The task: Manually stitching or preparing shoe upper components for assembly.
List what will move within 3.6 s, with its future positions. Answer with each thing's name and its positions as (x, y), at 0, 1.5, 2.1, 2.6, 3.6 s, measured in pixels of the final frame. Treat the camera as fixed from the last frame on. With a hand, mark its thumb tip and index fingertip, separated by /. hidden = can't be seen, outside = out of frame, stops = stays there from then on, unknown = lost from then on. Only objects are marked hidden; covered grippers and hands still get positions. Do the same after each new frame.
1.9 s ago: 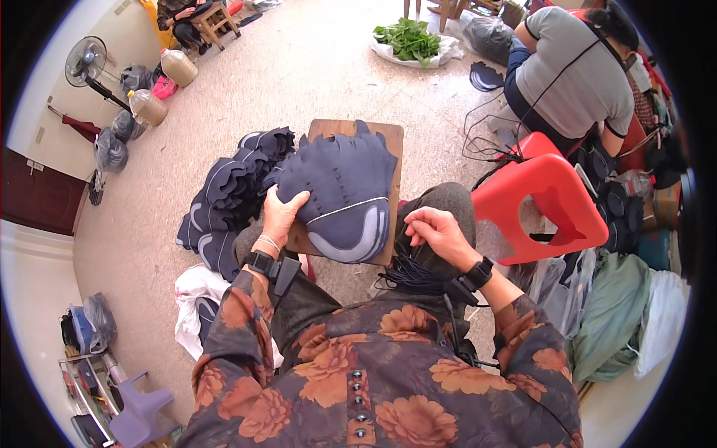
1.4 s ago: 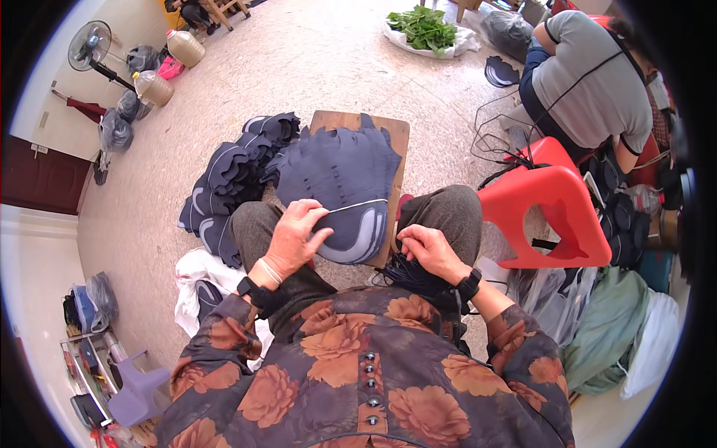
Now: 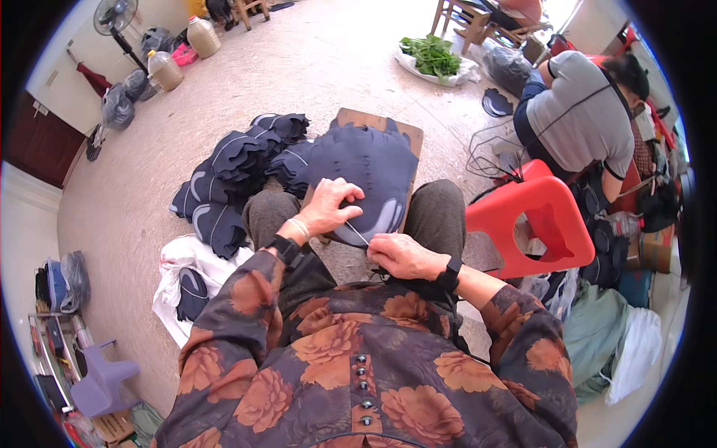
stack of navy shoe uppers: (362, 177) (375, 176) (348, 180) (348, 180) (347, 165)
white rubber band: (356, 233) (347, 274) (373, 219) hidden hidden
left hand: (359, 217)/(358, 200) (383, 203)/(373, 178) (354, 210)/(381, 214) (295, 241)/(300, 236) (332, 272)/(330, 272)
right hand: (375, 259)/(376, 257) (356, 308)/(361, 306) (374, 212)/(364, 221) (396, 208)/(393, 214) (399, 166)/(394, 167)

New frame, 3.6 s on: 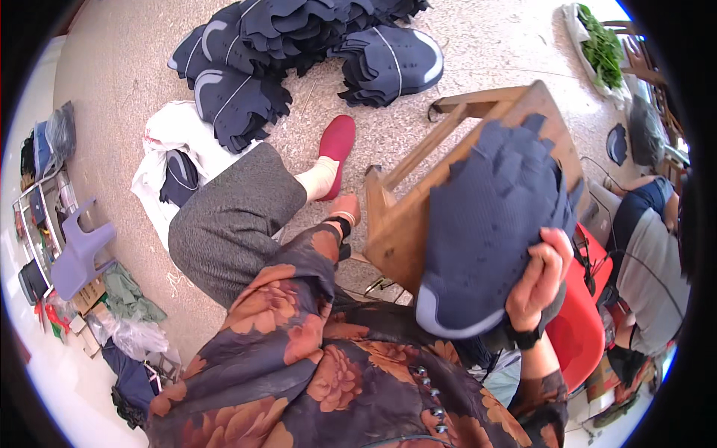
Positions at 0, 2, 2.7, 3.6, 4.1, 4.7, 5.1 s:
stack of navy shoe uppers: (493, 224) (486, 234) (514, 320) (514, 320) (514, 320) (494, 258) (494, 242)
white rubber band: hidden (353, 178) (415, 351) (352, 430) (349, 368) hidden hidden
left hand: (354, 210)/(352, 207) (347, 176)/(344, 180) (413, 348)/(415, 343) outside (413, 316)/(435, 290) (424, 241)/(416, 203) (446, 235)/(423, 176)
right hand: (539, 253)/(535, 252) (525, 240)/(524, 241) (417, 364)/(409, 360) (391, 394)/(379, 379) (409, 377)/(397, 371) (500, 292)/(500, 287) (510, 281)/(507, 277)

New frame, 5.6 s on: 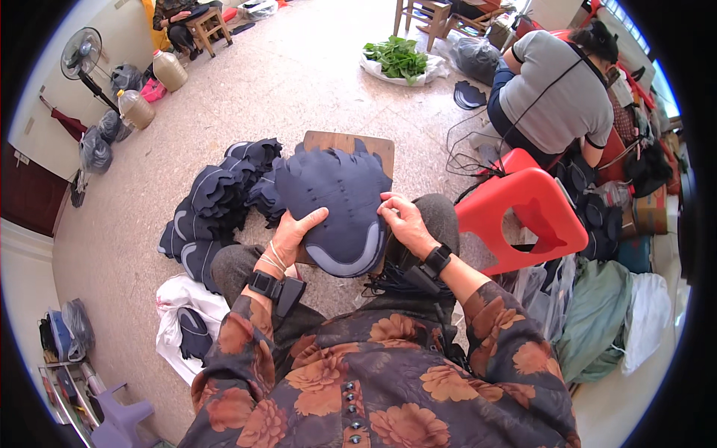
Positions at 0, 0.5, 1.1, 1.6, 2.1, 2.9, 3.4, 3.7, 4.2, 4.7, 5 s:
stack of navy shoe uppers: (336, 204) (333, 212) (171, 254) (190, 297) (227, 274) (246, 279) (238, 289) (235, 284) (235, 284) (235, 284) hidden
single navy shoe upper: hidden hidden hidden hidden hidden hidden hidden hidden (265, 283) (193, 188) (318, 207)
left hand: (324, 212)/(322, 200) (327, 216)/(325, 202) (154, 263)/(166, 249) (215, 301)/(213, 294) (260, 291)/(261, 287) (273, 302)/(262, 308) (267, 312)/(255, 312) (266, 305)/(256, 309) (263, 300)/(261, 307) (208, 211)/(202, 207) (353, 212)/(347, 206)
right hand: (382, 210)/(381, 213) (386, 211)/(384, 214) (373, 197)/(371, 202) (367, 200)/(369, 205) (373, 203)/(374, 208) (370, 203)/(372, 208) (366, 198)/(367, 203) (370, 201)/(370, 206) (369, 200)/(370, 205) (377, 183)/(374, 189) (409, 200)/(402, 205)

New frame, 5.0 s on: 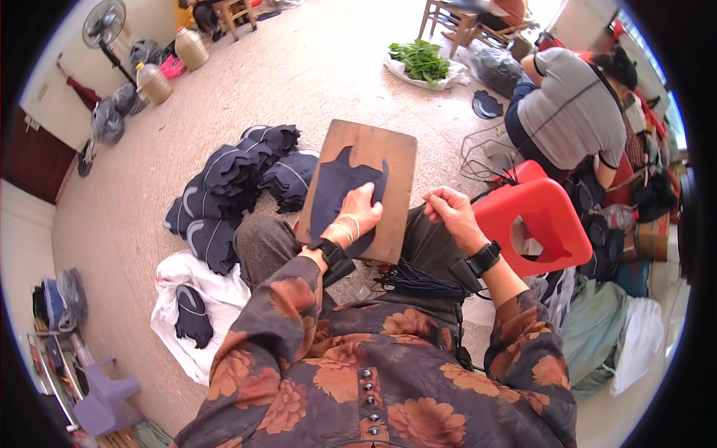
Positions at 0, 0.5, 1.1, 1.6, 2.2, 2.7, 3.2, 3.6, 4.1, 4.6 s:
single navy shoe upper: (341, 193) (365, 199) stops
bundle of dark cords: (426, 282) (426, 282) (426, 282) (426, 282) (426, 284) (456, 260) (457, 240) (464, 242) (443, 252) (442, 244)
single dark cord: hidden hidden hidden hidden hidden hidden hidden hidden (344, 230) (179, 204)
left hand: (375, 201)/(369, 195) (368, 227)/(357, 195) (355, 231)/(358, 225) (345, 240)/(352, 236) (368, 254)/(375, 256) (391, 245)/(395, 256) (395, 254)/(403, 255) (421, 260)/(416, 256) (291, 206)/(284, 216) (168, 203)/(169, 211)
right hand: (431, 195)/(424, 199) (418, 212)/(410, 213) (358, 233)/(357, 237) (452, 244)/(450, 244) (455, 298)/(454, 282) (481, 273)/(481, 270) (479, 256)/(482, 258) (482, 259)/(479, 258) (458, 267)/(460, 265) (459, 261)/(469, 253)

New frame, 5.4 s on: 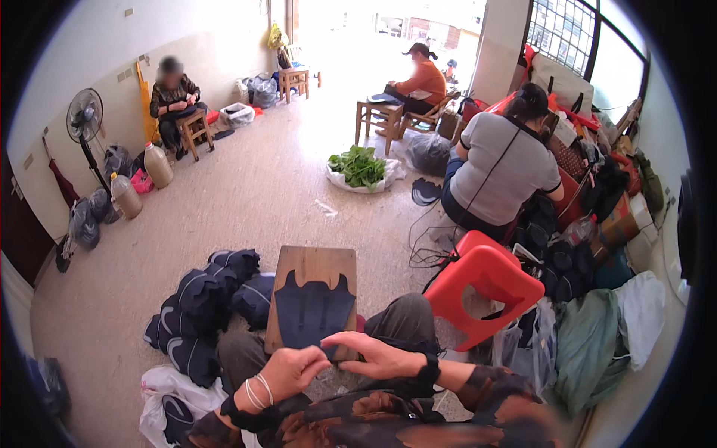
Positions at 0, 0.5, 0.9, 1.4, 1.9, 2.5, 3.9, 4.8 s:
single dark cord: (235, 325) (311, 322) (322, 331) (302, 363) (317, 379) (313, 379) (305, 375) (307, 374)
metal needle: hidden hidden hidden (362, 305) (317, 345) hidden (307, 354) (304, 358)
left hand: (325, 364)/(320, 360) (234, 338)/(229, 342) (235, 358)/(230, 360) (221, 361)/(216, 363) (276, 350)/(282, 350) (295, 348)/(295, 337) (298, 360)/(298, 357) (300, 362)/(300, 359)
right hand: (340, 361)/(331, 347) (387, 303)/(387, 316) (437, 258)/(437, 275) (373, 307)/(365, 306) (325, 344)/(317, 344) (303, 362)/(305, 367) (315, 352)/(314, 353) (310, 356)/(312, 356)

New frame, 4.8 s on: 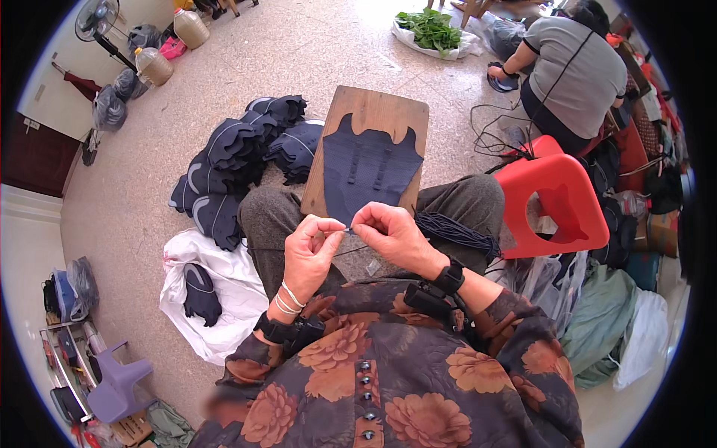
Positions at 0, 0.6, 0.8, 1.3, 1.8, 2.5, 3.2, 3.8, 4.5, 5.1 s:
single dark cord: (347, 251) (345, 250) (345, 250) (345, 252) (346, 251) (346, 251) (273, 250) (290, 244) (338, 255) (322, 258)
metal needle: (348, 230) (347, 231) (346, 231) (348, 233) (349, 234) (351, 237) (354, 243) (354, 241) (394, 178) (356, 198)
left hand: (341, 233)/(342, 229) (340, 231)/(342, 233) (340, 233)/(342, 235) (342, 236)/(342, 235) (342, 236)/(343, 238) (340, 240)/(342, 240) (342, 244)/(342, 244) (347, 245)/(348, 245) (309, 259)/(312, 258) (271, 231)/(273, 237)
right hand: (357, 228)/(358, 228) (357, 229)/(358, 226) (354, 231)/(355, 229) (354, 232)/(353, 235) (355, 237)/(353, 234) (359, 238)/(356, 240) (360, 242)/(359, 244) (359, 245)/(359, 247) (404, 189)/(396, 190) (373, 208)/(363, 209)

